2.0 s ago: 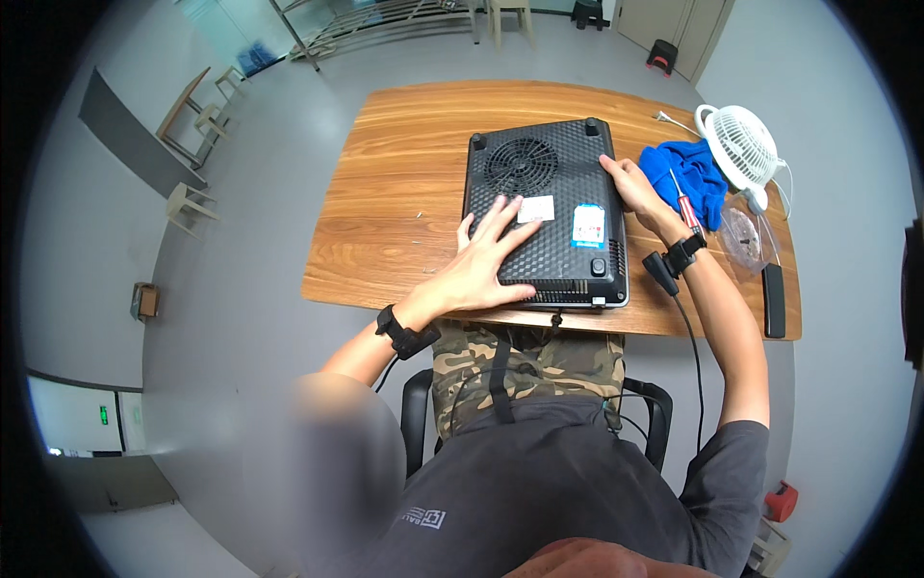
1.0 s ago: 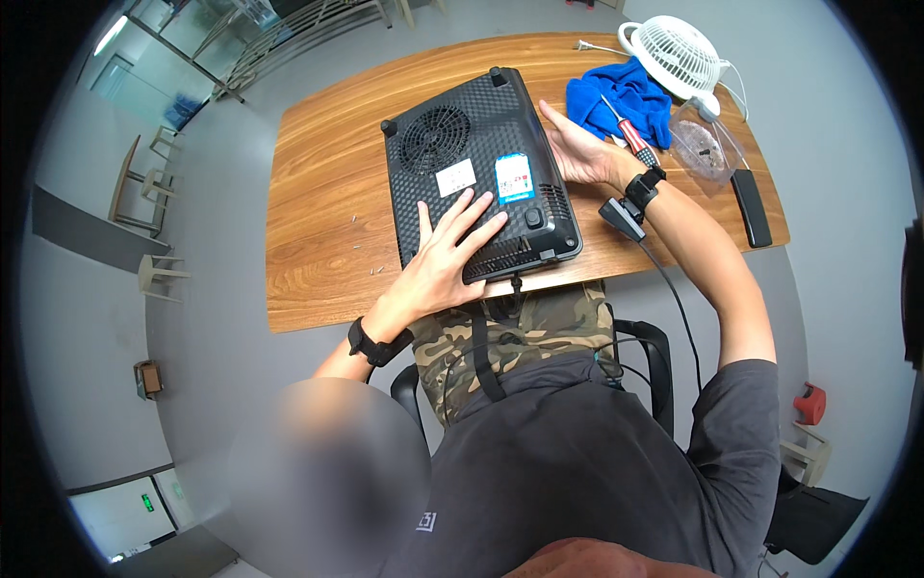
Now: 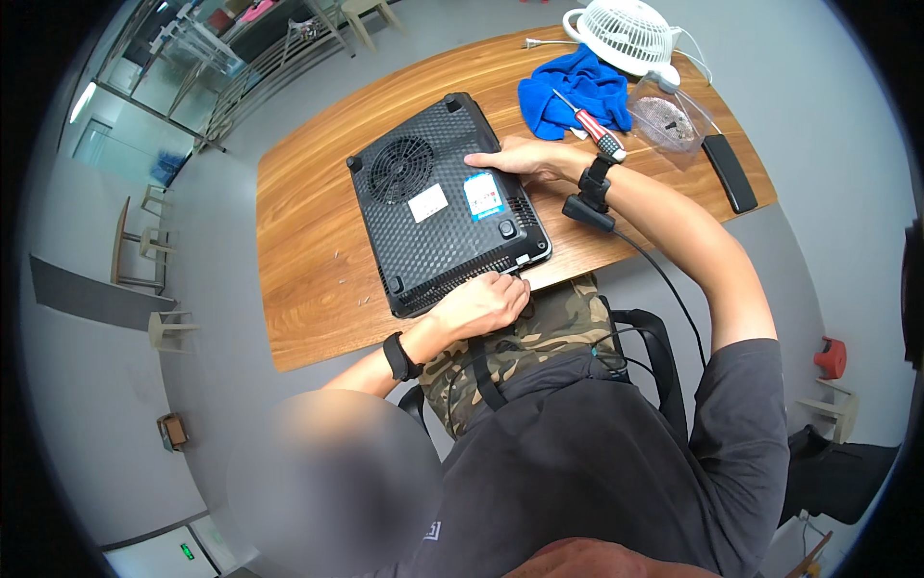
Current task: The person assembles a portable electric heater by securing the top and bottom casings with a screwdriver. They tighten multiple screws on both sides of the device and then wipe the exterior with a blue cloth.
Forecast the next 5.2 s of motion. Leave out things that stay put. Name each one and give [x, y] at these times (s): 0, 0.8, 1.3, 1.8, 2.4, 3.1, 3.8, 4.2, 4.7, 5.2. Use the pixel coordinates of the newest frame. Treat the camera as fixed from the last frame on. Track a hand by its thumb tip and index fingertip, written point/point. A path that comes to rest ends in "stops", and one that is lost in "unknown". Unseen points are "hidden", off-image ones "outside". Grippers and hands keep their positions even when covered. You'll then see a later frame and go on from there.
left hand: [508, 299]/[522, 279] [523, 290]/[535, 275] [445, 212]/[438, 175] [430, 234]/[418, 189] [428, 240]/[415, 198] [411, 198]/[379, 166] [407, 183]/[361, 167] [407, 183]/[365, 167] [407, 178]/[368, 162] [405, 172]/[366, 163]
right hand: [465, 161]/[480, 172] [464, 166]/[508, 179] [462, 170]/[503, 161] [472, 171]/[513, 165] [480, 177]/[518, 173] [454, 127]/[471, 98] [472, 118]/[487, 97] [475, 111]/[484, 101] [483, 108]/[490, 101] [480, 101]/[489, 96]

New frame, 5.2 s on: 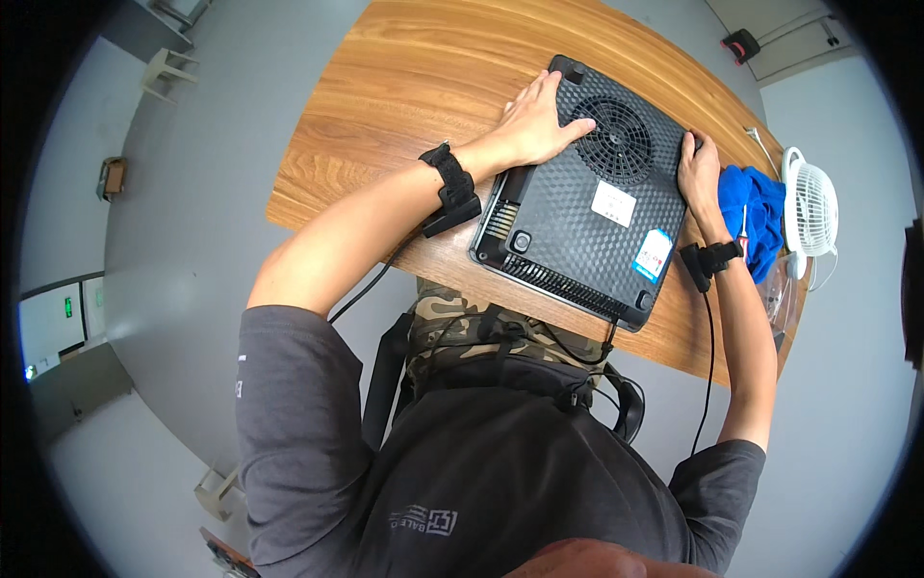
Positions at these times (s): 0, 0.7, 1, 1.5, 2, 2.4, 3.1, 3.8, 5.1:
red and white screwdriver: [742, 236] [742, 236] [742, 236] [742, 236] [742, 236] [742, 236] [742, 236] [737, 244] [687, 184]
small silver screw: [437, 139] [437, 139] [437, 139] [437, 139] [437, 139] [437, 139] [435, 139] [433, 139] [569, 112]
left hand: [590, 126]/[551, 71] [573, 104]/[546, 59] [571, 104]/[545, 64] [570, 104]/[540, 62] [574, 116]/[546, 74] [573, 117]/[546, 77] [495, 110]/[500, 94] [422, 170]/[426, 162] [565, 111]/[564, 108]
right hand: [687, 132]/[692, 131] [677, 123]/[682, 124] [677, 123]/[685, 125] [679, 126]/[686, 125] [679, 135]/[686, 133] [678, 136]/[687, 133] [693, 163]/[707, 149] [724, 266]/[742, 253] [680, 199]/[690, 178]

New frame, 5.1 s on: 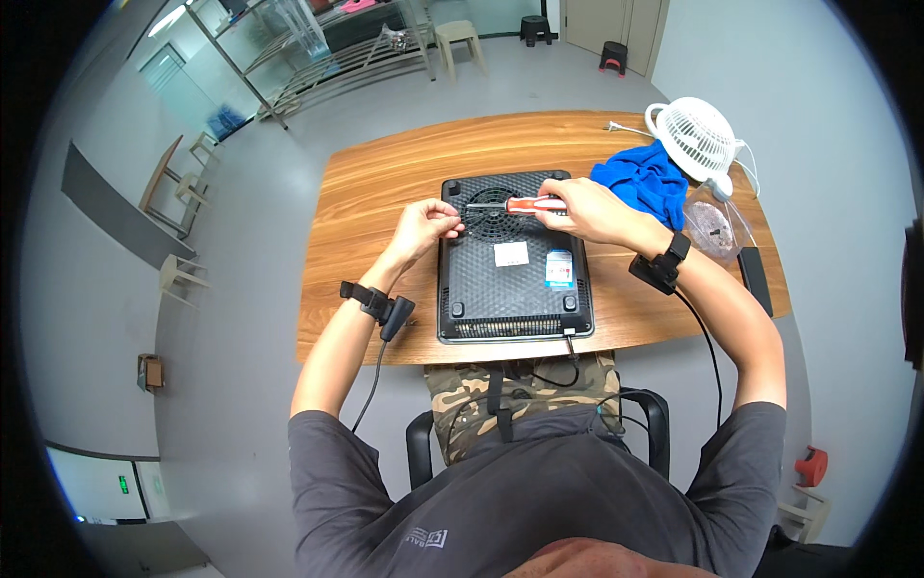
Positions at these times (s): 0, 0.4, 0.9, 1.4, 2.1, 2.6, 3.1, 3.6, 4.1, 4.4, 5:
red and white screwdriver: [525, 205] [516, 211] [518, 211] [517, 214] [521, 210] [538, 210] [628, 240] [639, 254] [639, 250] [653, 253] [650, 310]
small silver screw: [461, 214] [465, 218] [462, 219] [461, 218] [482, 227] [483, 233] [575, 271] [566, 274] [566, 276] [574, 280] [594, 324]
left hand: [456, 215]/[457, 214] [459, 219]/[463, 213] [455, 219]/[463, 215] [453, 219]/[459, 216] [485, 234]/[485, 226] [474, 246]/[484, 222] [549, 294]/[561, 264] [564, 289]/[559, 276] [566, 284]/[558, 274] [565, 294]/[568, 262] [562, 326]/[586, 283]
right hand: [541, 218]/[547, 200] [535, 224]/[538, 207] [537, 224]/[539, 207] [535, 218]/[539, 207] [537, 203]/[543, 193] [554, 198]/[562, 187] [637, 221]/[643, 207] [629, 234]/[637, 220] [621, 232]/[633, 219] [630, 231]/[642, 220] [626, 294]/[634, 271]

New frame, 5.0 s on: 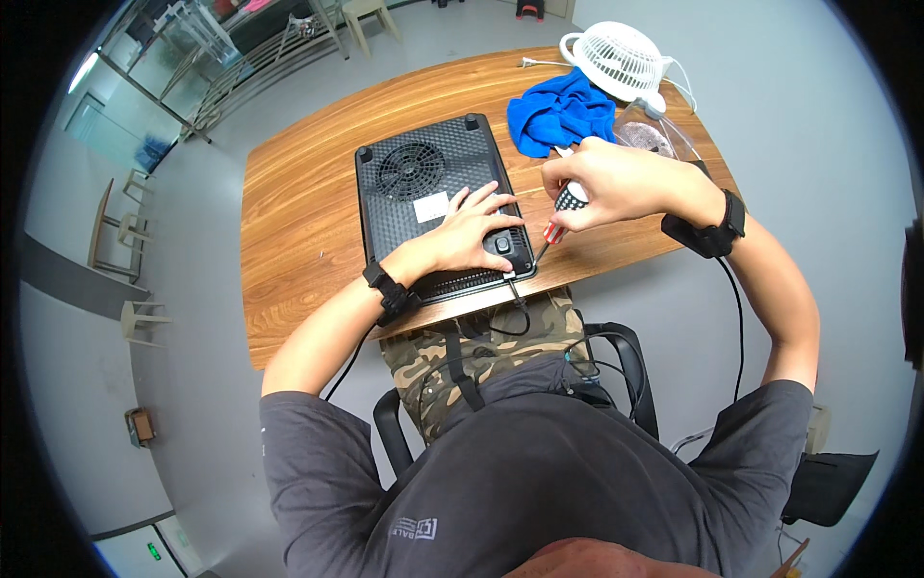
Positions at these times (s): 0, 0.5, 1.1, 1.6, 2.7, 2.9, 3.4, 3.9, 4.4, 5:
red and white screwdriver: [560, 221] [547, 227] [535, 229] [537, 235] [528, 238] [526, 232] [528, 238] [530, 233] [532, 248] [533, 252]
right hand: [560, 224]/[566, 197] [541, 241]/[552, 211] [527, 243]/[526, 214] [542, 234]/[532, 198] [514, 220]/[525, 193] [532, 228]/[512, 199] [516, 217]/[528, 190] [524, 227]/[528, 195] [505, 236]/[536, 215] [519, 240]/[533, 212]

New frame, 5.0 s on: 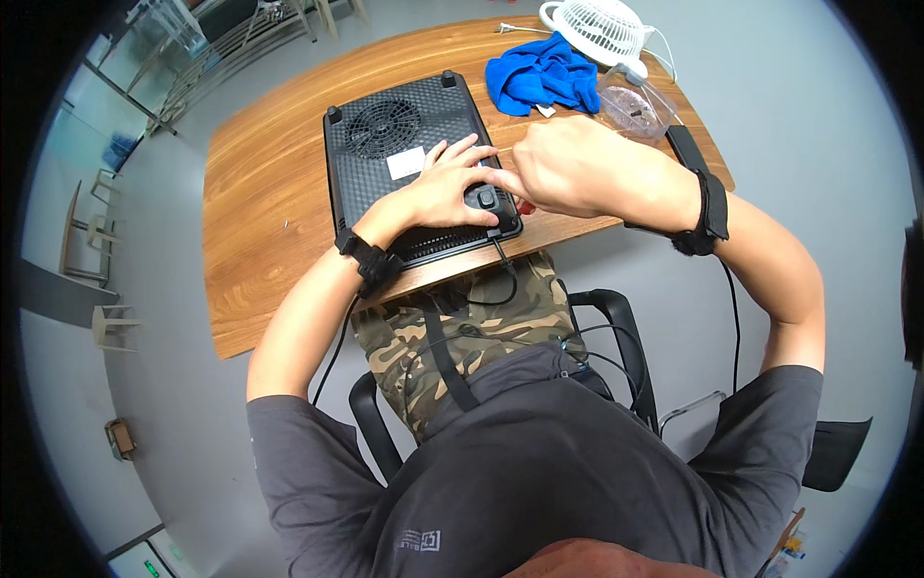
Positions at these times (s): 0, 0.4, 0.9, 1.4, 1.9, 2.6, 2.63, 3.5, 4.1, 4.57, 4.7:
red and white screwdriver: [525, 204] [519, 191] [530, 190] [530, 190] [526, 182] [530, 191] [530, 194] [519, 199] [529, 196] [522, 191] [520, 193]
left hand: [491, 228]/[501, 177] [493, 225]/[503, 176] [492, 224]/[505, 175] [493, 224]/[503, 176] [488, 225]/[499, 176] [491, 225]/[503, 175] [491, 225]/[503, 175] [487, 225]/[498, 176] [492, 210]/[499, 159] [282, 213]/[278, 204] [285, 225]/[279, 218]
right hand: [510, 189]/[524, 161] [526, 191]/[525, 167] [539, 188]/[532, 157] [539, 186]/[521, 153] [522, 187]/[526, 151] [514, 193]/[511, 153] [515, 195]/[509, 156] [519, 196]/[532, 158] [536, 207]/[535, 176] stops

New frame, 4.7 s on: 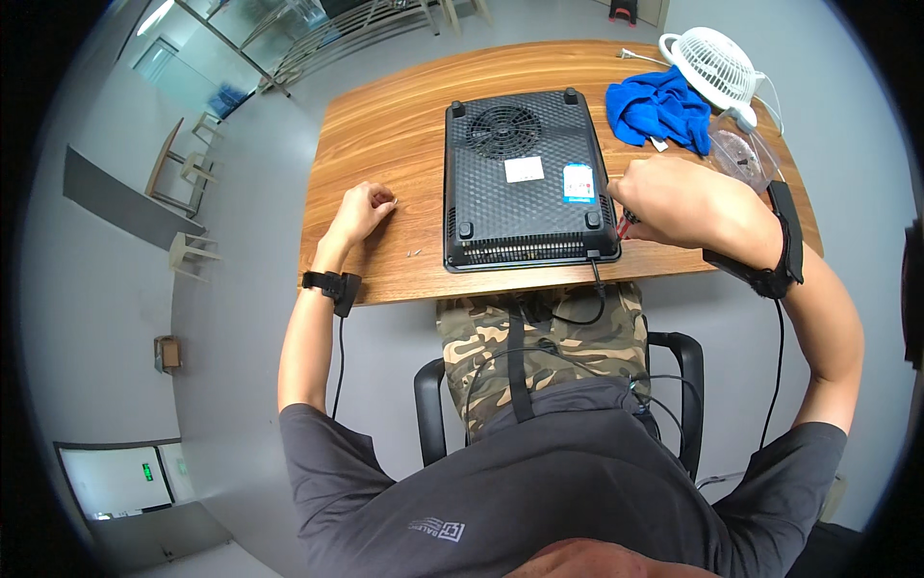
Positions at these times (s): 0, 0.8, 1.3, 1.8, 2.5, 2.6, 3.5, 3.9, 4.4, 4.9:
red and white screwdriver: [627, 221] [620, 173] [466, 184] [469, 188] [475, 188] [475, 188] [455, 196] [443, 220] [435, 229] [436, 236]
small silver screw: [394, 201] [416, 202] [437, 218] [439, 226] [445, 226] [445, 226] [392, 259] [390, 285] hidden hidden
left hand: [393, 204]/[388, 196] [421, 201]/[415, 198] [447, 220]/[445, 212] [451, 228]/[448, 220] [459, 228]/[454, 220] [459, 228]/[453, 220] [441, 243]/[447, 219] [450, 267]/[454, 219] [443, 265]/[457, 225] [443, 261]/[458, 228]
right hand: [632, 235]/[640, 205] [624, 187]/[635, 156] [482, 193]/[486, 161] [491, 196]/[483, 164] [492, 198]/[498, 164] [492, 197]/[498, 163] [469, 205]/[464, 171] [458, 224]/[445, 197] [447, 233]/[437, 206] [425, 227]/[431, 189]

